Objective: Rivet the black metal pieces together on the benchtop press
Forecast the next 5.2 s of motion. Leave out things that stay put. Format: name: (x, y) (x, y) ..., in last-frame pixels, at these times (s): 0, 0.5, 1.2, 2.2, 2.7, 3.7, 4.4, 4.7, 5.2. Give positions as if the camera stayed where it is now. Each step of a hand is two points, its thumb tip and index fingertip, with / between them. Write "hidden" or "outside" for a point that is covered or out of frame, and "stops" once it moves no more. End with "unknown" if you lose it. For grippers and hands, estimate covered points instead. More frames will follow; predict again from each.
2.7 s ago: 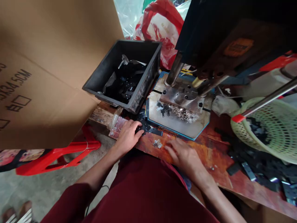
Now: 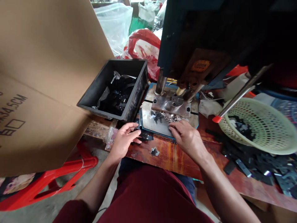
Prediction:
black metal strip: (145, 136) (148, 131) (148, 129) (162, 126) (163, 127) (167, 119) (174, 98) stops
left hand: (141, 130)/(137, 126) (151, 127)/(148, 121) (152, 124)/(149, 120) (160, 129)/(158, 123) (160, 123)/(161, 128) (164, 118)/(160, 119) (168, 96)/(170, 94) (168, 96)/(171, 95) (169, 96)/(172, 96)
right hand: (173, 126)/(169, 126) (169, 121)/(169, 121) (167, 119)/(166, 122) (176, 126)/(174, 129) (171, 122)/(169, 126) (172, 124)/(171, 116) (179, 99)/(178, 96) (180, 102)/(177, 97) (179, 102)/(178, 95)

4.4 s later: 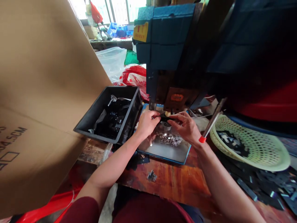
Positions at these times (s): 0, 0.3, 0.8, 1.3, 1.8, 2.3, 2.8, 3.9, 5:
small silver metal clip: hidden hidden hidden hidden hidden hidden (146, 144) (146, 137) (163, 131)
left hand: (160, 117)/(161, 115) (160, 117)/(162, 116) (159, 118)/(162, 117) (161, 122)/(163, 122) (151, 152)/(152, 144) (151, 155)/(154, 152) (145, 135)/(145, 135) (147, 137)/(147, 134) (162, 135)/(163, 129)
right hand: (169, 120)/(168, 117) (170, 123)/(167, 118) (169, 123)/(167, 116) (169, 125)/(165, 119) (173, 152)/(168, 147) (160, 151)/(159, 145) (164, 161)/(156, 157) (167, 122)/(165, 123) (165, 129)/(165, 136)

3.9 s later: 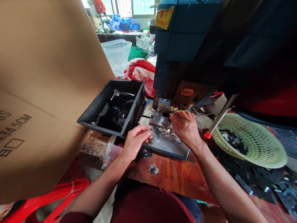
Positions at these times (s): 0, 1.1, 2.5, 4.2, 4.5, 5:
black metal strip: (167, 115) (172, 115) (174, 116) hidden hidden hidden
small silver metal clip: (151, 131) (168, 126) hidden hidden hidden hidden
left hand: (153, 131)/(152, 129) (168, 130)/(169, 124) (168, 117)/(171, 115) (134, 148)/(132, 142) (138, 157)/(135, 149) (128, 153)/(131, 152)
right hand: (172, 118)/(169, 119) (171, 124)/(170, 131) (183, 132)/(178, 134) unknown

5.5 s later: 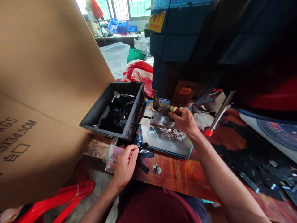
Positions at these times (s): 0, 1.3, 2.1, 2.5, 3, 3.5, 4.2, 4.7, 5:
black metal strip: (143, 147) (159, 143) (161, 141) (169, 122) (169, 114) stops
left hand: (137, 149)/(139, 149) (155, 144)/(154, 142) (158, 138)/(157, 137) (167, 120)/(167, 119) (166, 113)/(167, 111) (163, 114)/(165, 114) (162, 177)/(162, 169) (152, 158)/(152, 153) (151, 156)/(150, 155)
right hand: (171, 113)/(171, 114) (168, 143)/(165, 139) (168, 144)/(165, 139) (174, 124)/(173, 120) (175, 116)/(172, 113) (181, 118)/(178, 112) (180, 150)/(177, 145) (174, 152)/(176, 145) (178, 156)/(171, 152)

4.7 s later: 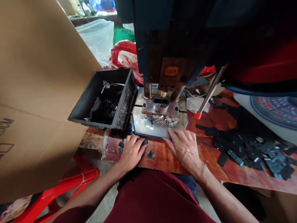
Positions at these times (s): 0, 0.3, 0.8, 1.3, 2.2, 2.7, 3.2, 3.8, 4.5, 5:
black metal strip: (143, 143) (143, 144) (142, 131) (139, 127) (137, 141) hidden hidden hidden hidden hidden
small silver metal clip: hidden hidden hidden hidden hidden (143, 131) (156, 123) (159, 112) hidden hidden
left hand: (146, 144)/(145, 140) (144, 143)/(143, 142) (143, 131)/(144, 129) (140, 124)/(140, 120) (135, 142)/(139, 137) (141, 134)/(143, 133) (155, 124)/(156, 122) (156, 113)/(157, 109) (156, 101)/(158, 99) (158, 102)/(162, 101)
right hand: (165, 138)/(167, 131) (169, 140)/(163, 137) (166, 103)/(165, 104) (162, 102)/(161, 105) (156, 127)/(156, 126) (153, 134)/(152, 135) (160, 121)/(160, 126) (165, 109)/(165, 113) (170, 114)/(169, 117) (173, 115)/(171, 118)

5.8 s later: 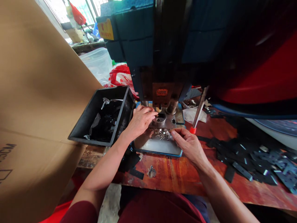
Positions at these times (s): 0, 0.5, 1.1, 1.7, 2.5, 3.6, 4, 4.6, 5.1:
black metal strip: (161, 115) (161, 115) (156, 115) (158, 149) hidden (178, 167) stops
black metal strip: hidden hidden hidden hidden hidden hidden (123, 166) (123, 159) (137, 147)
left hand: (154, 116)/(158, 114) (145, 125)/(148, 123) (147, 139)/(151, 139) (155, 148)/(155, 154) (141, 163)/(143, 167) (124, 155)/(120, 157) (121, 157)/(118, 160) (121, 163)/(118, 166) (134, 152)/(131, 155)
right hand: (172, 131)/(171, 133) (191, 130)/(191, 129) (159, 114)/(161, 115) (159, 150)/(159, 144) (162, 170)/(166, 168) (159, 135)/(160, 136) (162, 129)/(162, 130) (164, 114)/(162, 115) (159, 113)/(160, 114)

